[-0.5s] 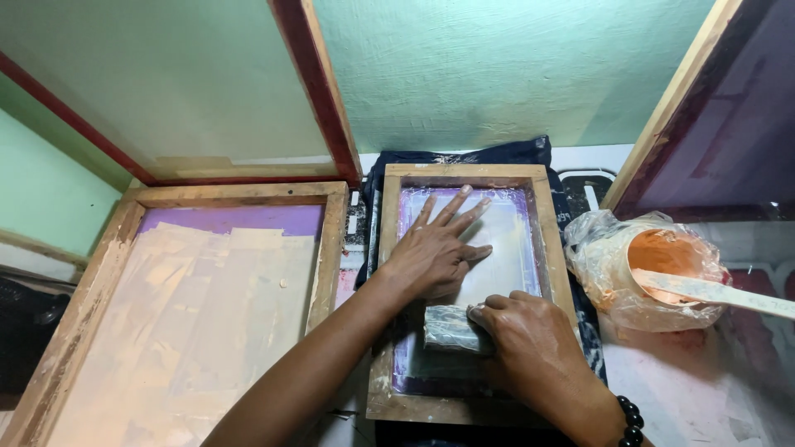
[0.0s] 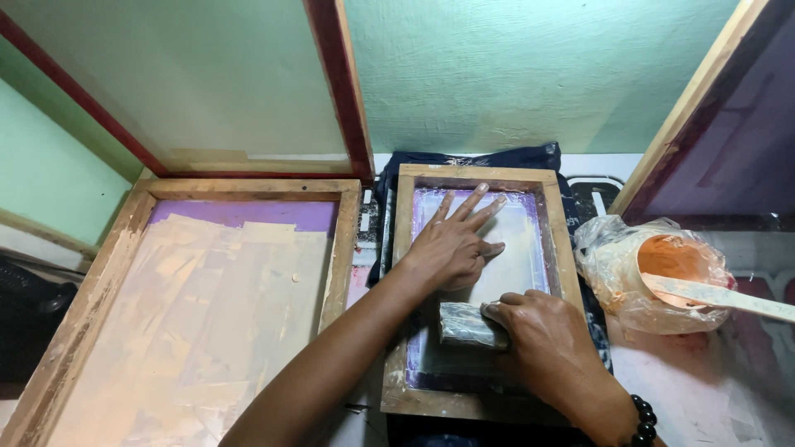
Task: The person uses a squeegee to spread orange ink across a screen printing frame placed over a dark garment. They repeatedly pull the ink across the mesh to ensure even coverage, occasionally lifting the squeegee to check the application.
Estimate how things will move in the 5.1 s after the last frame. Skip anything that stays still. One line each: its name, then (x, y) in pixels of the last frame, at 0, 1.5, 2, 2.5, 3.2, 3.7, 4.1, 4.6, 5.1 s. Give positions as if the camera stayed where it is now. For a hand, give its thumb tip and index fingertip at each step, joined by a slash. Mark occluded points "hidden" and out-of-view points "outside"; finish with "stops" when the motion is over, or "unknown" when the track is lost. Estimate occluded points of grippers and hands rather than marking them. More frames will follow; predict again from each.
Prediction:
ink-stained squeegee: (492, 327) (493, 323) (499, 230) (495, 209) (503, 238) (502, 246) (492, 225) (503, 264) (490, 287)
left hand: (491, 254)/(504, 249) (455, 242)/(489, 227) (410, 249)/(415, 208) (410, 250)/(414, 208) stops
right hand: (497, 349)/(493, 330) (495, 335)/(495, 324) (490, 246)/(490, 230) (493, 228)/(502, 216) (509, 260)/(506, 236) (503, 265)/(511, 259) (478, 240)/(485, 227) (495, 283)/(503, 271) (483, 304)/(485, 294)

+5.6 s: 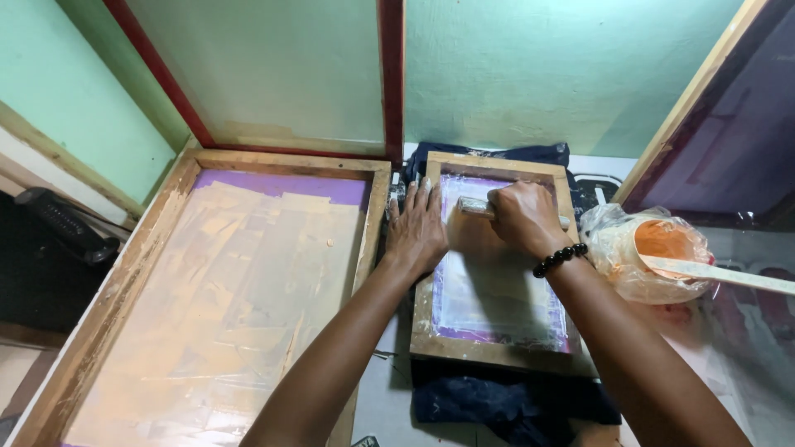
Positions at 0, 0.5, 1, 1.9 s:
ink-stained squeegee: (509, 211) (523, 240) (507, 267) (512, 249)
right hand: (496, 221)/(506, 213) (526, 256)/(526, 246) (507, 278)/(509, 272) (511, 261)/(514, 252)

